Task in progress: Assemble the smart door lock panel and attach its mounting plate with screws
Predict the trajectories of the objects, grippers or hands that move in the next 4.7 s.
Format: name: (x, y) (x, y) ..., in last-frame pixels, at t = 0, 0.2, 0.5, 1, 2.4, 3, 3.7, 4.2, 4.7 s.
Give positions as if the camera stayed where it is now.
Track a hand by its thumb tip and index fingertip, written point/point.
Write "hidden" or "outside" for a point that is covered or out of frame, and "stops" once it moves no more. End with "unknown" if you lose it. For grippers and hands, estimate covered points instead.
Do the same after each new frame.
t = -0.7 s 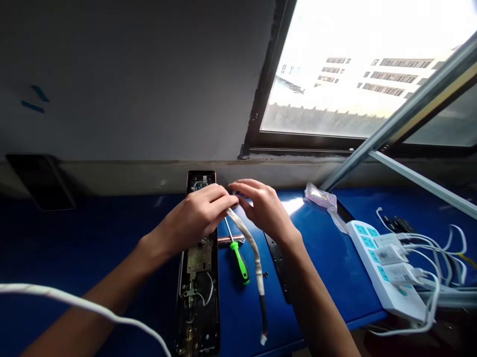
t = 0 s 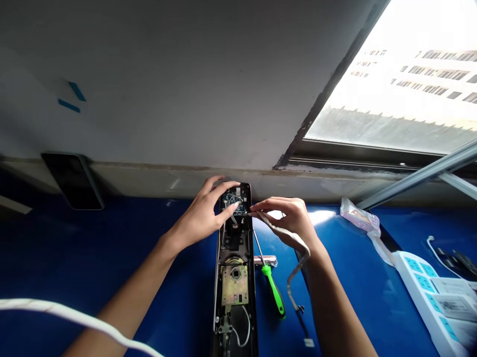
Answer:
black metal mounting plate: (335, 299) (335, 299) (335, 299) (335, 299) (335, 299) (320, 268) (316, 262) (320, 274) (303, 289)
white wrapped connector cable: (304, 250) (294, 253) (286, 260) (281, 259) (274, 256) (256, 281) (256, 281) (268, 267) (238, 212)
left hand: (235, 205)/(239, 185) (238, 209)/(242, 187) (237, 208)/(243, 187) (235, 209)/(245, 185) (238, 202)/(246, 187) (303, 244)/(293, 245) (302, 263)/(291, 264) (285, 265)/(273, 266) (221, 206)/(218, 215)
right hand: (252, 214)/(250, 214) (251, 214)/(248, 215) (253, 214)/(244, 218) (256, 216)/(246, 219) (251, 217)/(243, 216) (308, 241)/(317, 233) (307, 250)/(312, 248) (309, 237)/(303, 238) (288, 246)/(287, 246)

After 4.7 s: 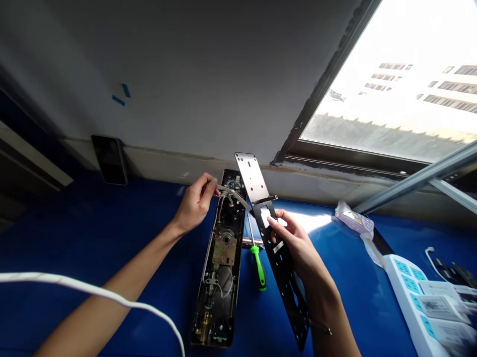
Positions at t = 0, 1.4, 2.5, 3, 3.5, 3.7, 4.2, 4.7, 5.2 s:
black metal mounting plate: (274, 244) (248, 242) (225, 251) stops
white wrapped connector cable: (235, 195) (273, 266) (266, 276) (262, 267) (266, 258) (266, 259) (268, 260) (251, 270) (243, 265)
left hand: (219, 181)/(217, 190) (223, 185)/(243, 199) (232, 213)/(219, 220) (227, 214)/(214, 219) (229, 221)/(219, 198) (230, 217)/(221, 189) (232, 216)/(230, 202) (232, 211)/(222, 183) (232, 210)/(223, 181)
right hand: (269, 217)/(271, 221) (254, 210)/(254, 219) (243, 231)/(233, 225) (240, 225)/(233, 224) (242, 221)/(235, 220) (245, 221)/(238, 219) (245, 223)/(237, 221) (232, 225)/(230, 225) (232, 224)/(230, 227)

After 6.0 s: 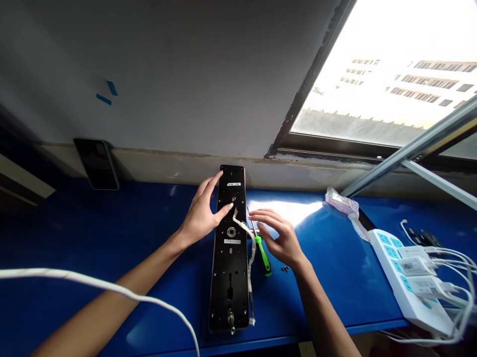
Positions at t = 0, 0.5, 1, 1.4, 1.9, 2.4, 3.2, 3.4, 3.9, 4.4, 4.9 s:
green and black screwdriver: (271, 243) (275, 239) (364, 256) (373, 264) (377, 271) (378, 275) (375, 275) (376, 278) (368, 280) stops
left hand: (230, 204)/(224, 173) (262, 249)/(267, 247) (281, 264)/(280, 270) (283, 265)/(278, 271) (276, 267)/(279, 267) (278, 270)/(282, 272) (282, 275)/(284, 277) (281, 273)/(282, 274) (276, 271)/(276, 269) (276, 270)/(278, 271) (282, 274)/(284, 273)
right hand: (258, 224)/(249, 221) (269, 240)/(270, 236) (343, 243)/(363, 236) (349, 250)/(371, 244) (347, 255)/(371, 249) (349, 258)/(370, 252) (347, 258)/(368, 251) (344, 261)/(365, 254) (336, 263)/(355, 253) stops

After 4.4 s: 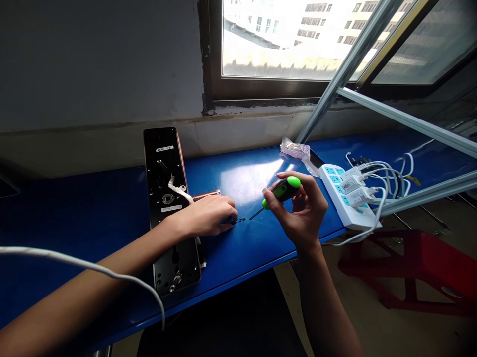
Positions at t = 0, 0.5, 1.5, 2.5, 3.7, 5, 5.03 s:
green and black screwdriver: (278, 194) (275, 195) (282, 195) (270, 194) (135, 80) (127, 103) (128, 105)
small black screw: hidden hidden hidden (247, 219) (144, 155) hidden hidden
left hand: (230, 225)/(233, 226) (235, 226)/(238, 226) (244, 237)/(246, 230) (241, 230)/(240, 226) (169, 169)/(169, 173) (177, 172)/(178, 161) (177, 172)/(177, 161)
right hand: (265, 195)/(277, 178) (263, 195)/(277, 179) (269, 194)/(282, 179) (258, 194)/(269, 178) (140, 108)/(112, 8) (143, 131)/(83, 45) (141, 132)/(82, 47)

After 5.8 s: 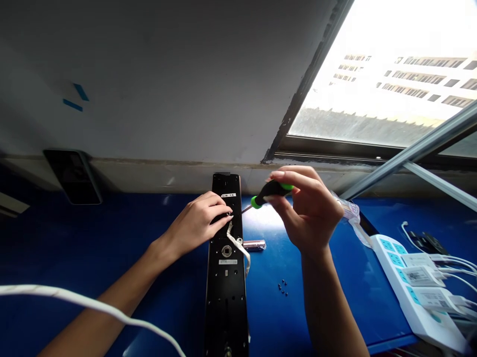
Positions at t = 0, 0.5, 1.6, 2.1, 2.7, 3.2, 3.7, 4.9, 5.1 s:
green and black screwdriver: (269, 193) (263, 195) (264, 199) (259, 192) (257, 201) (268, 196) (268, 195) (342, 280) (342, 282)
left hand: (230, 216)/(235, 214) (228, 217)/(234, 214) (228, 216)/(233, 214) (228, 214)/(234, 212) (232, 216)/(237, 214) (231, 216)/(239, 215) (231, 217)/(239, 217) (283, 286)/(283, 287) (281, 289)/(283, 287)
right hand: (269, 196)/(277, 171) (274, 199)/(270, 173) (270, 199)/(272, 175) (267, 198)/(265, 169) (258, 208)/(260, 181) (260, 206)/(270, 176) (258, 205)/(269, 174) (329, 282)/(355, 258) (327, 285)/(355, 264)

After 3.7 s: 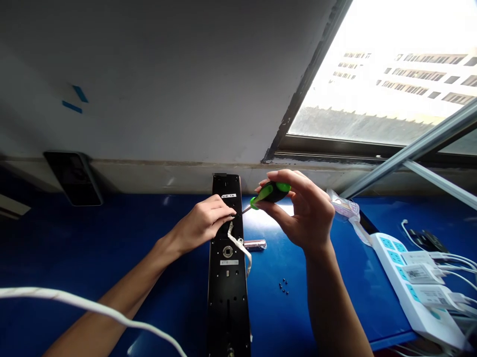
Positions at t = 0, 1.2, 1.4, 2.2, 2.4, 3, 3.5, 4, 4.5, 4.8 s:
green and black screwdriver: (268, 195) (343, 279) (342, 281) (372, 274) (353, 251) (308, 209) (298, 206) (304, 211) (289, 222) (288, 224)
small black screw: hidden hidden (290, 289) (289, 268) (276, 259) (253, 240) (250, 239) (246, 242) (246, 248) (245, 248)
left hand: (231, 217)/(240, 217) (284, 285)/(284, 286) (282, 288)/(284, 286) (287, 273)/(282, 269) (280, 262)/(278, 258) (255, 239)/(255, 239) (249, 240)/(250, 229) (247, 242)/(251, 240) (246, 247)/(249, 238) (247, 251)/(250, 238)
right hand: (259, 205)/(269, 175) (329, 281)/(355, 257) (327, 284)/(355, 263) (340, 271)/(408, 258) (323, 253)/(387, 232) (287, 216)/(336, 180) (279, 214)/(320, 181) (284, 217)/(333, 188) (270, 226)/(309, 198) (267, 228)/(308, 200)

